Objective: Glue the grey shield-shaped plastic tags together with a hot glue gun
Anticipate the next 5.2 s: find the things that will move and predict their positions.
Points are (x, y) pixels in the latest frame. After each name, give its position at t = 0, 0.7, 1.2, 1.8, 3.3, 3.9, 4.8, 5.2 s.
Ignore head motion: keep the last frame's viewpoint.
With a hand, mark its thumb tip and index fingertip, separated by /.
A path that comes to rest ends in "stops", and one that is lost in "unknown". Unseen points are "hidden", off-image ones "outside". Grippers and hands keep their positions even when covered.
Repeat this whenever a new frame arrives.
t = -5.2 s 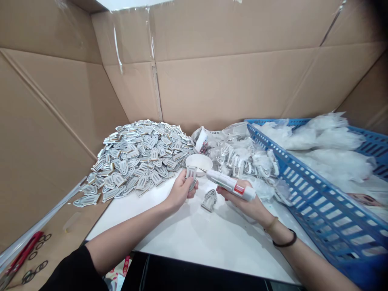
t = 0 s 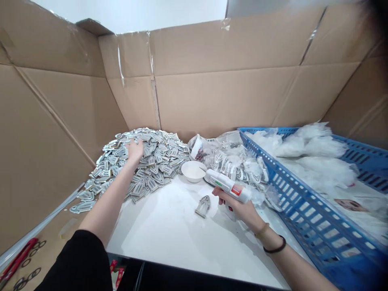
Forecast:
white hot glue gun: (228, 188) (235, 182) (235, 180) (236, 179) (233, 182) stops
grey shield-shaped tag stack: (203, 206) (203, 206) (203, 206) (204, 203) (193, 183) (192, 182) (190, 183) (195, 183)
left hand: (142, 140)/(142, 142) (192, 172)/(196, 171) (193, 165)/(195, 167) (209, 209)/(203, 198) (197, 184)/(198, 184) (195, 187)/(193, 181) (192, 180)/(193, 182) (200, 191)/(198, 180)
right hand: (215, 190)/(215, 195) (221, 184)/(221, 189) (222, 182)/(223, 189) (223, 182)/(225, 188) (221, 184)/(221, 188) (218, 187)/(218, 190) stops

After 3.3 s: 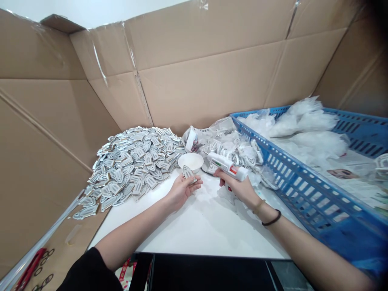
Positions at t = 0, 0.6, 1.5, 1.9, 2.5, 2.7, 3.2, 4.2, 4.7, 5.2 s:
white hot glue gun: (227, 168) (226, 169) (225, 169) (225, 170) (225, 170) (225, 170) (224, 170) (221, 172) (221, 174) (216, 180)
right hand: (216, 172)/(217, 176) (214, 175)/(214, 178) (214, 175)/(214, 179) (213, 174)/(215, 178) (214, 174)/(215, 179) (213, 174)/(215, 179) (213, 175)/(215, 180) (211, 177)/(213, 182) (210, 179)/(212, 183) (208, 184)/(220, 190)

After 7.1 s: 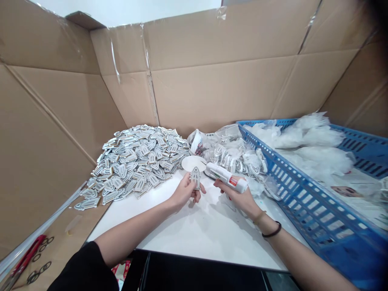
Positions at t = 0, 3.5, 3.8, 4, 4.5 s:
white hot glue gun: (227, 178) (228, 176) (235, 171) (240, 169) (238, 171)
left hand: (199, 185)/(198, 179) (141, 132)/(139, 134) (125, 133)/(128, 135) (132, 130)/(136, 131) (141, 153)/(139, 148)
right hand: (215, 182)/(219, 188) (219, 180)/(223, 186) (222, 175)/(226, 181) (226, 172)/(228, 177) (226, 172)/(228, 179)

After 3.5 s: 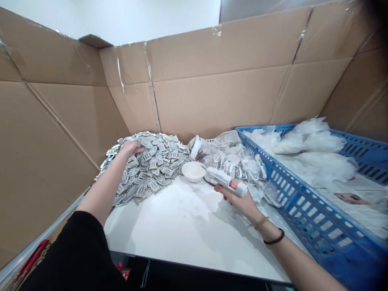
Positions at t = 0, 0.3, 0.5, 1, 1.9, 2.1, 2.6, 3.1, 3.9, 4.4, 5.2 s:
white hot glue gun: (226, 183) (232, 177) (238, 175) (236, 177) (232, 179) (239, 175) (259, 169) (255, 171) (247, 173) (247, 173) (241, 174)
small clear plastic bag: hidden hidden hidden hidden hidden hidden hidden (212, 189) (197, 199) (188, 195) (191, 198)
left hand: (143, 140)/(141, 141) (128, 141)/(130, 142) (134, 137)/(138, 138) (143, 159)/(140, 154) (129, 150)/(130, 151) (161, 153)/(163, 153) (224, 184)/(223, 175) (206, 186)/(212, 182) (197, 188)/(194, 192) (193, 180)/(191, 184) (192, 181)/(190, 186)
right hand: (217, 186)/(221, 192) (220, 181)/(225, 187) (224, 178)/(226, 183) (223, 179)/(226, 185) (219, 181)/(224, 187) (226, 177)/(226, 182) (243, 168)/(239, 172) (239, 169)/(237, 173) (233, 171)/(232, 176) (231, 173)/(230, 177) (228, 176)/(227, 181)

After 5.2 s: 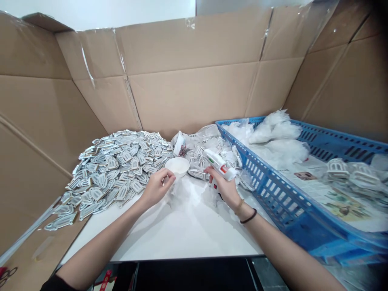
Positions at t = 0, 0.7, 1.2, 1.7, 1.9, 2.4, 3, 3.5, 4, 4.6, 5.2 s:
white hot glue gun: (219, 166) (210, 174) (204, 179) (207, 170) stops
small clear plastic bag: (175, 194) (197, 172) (317, 108) hidden hidden hidden hidden hidden hidden hidden hidden
grey shield-shaped tag stack: hidden (174, 201) (174, 201) (175, 196) (174, 195) (179, 192) stops
left hand: (174, 177)/(173, 183) (188, 164)/(193, 166) (249, 142)/(260, 124) (180, 198)/(183, 193) (174, 199)/(180, 196) (181, 182)/(175, 185) (175, 164)/(176, 167) (175, 181)/(179, 186) (174, 171)/(177, 170) (172, 170)/(174, 173) (178, 173)/(178, 176)

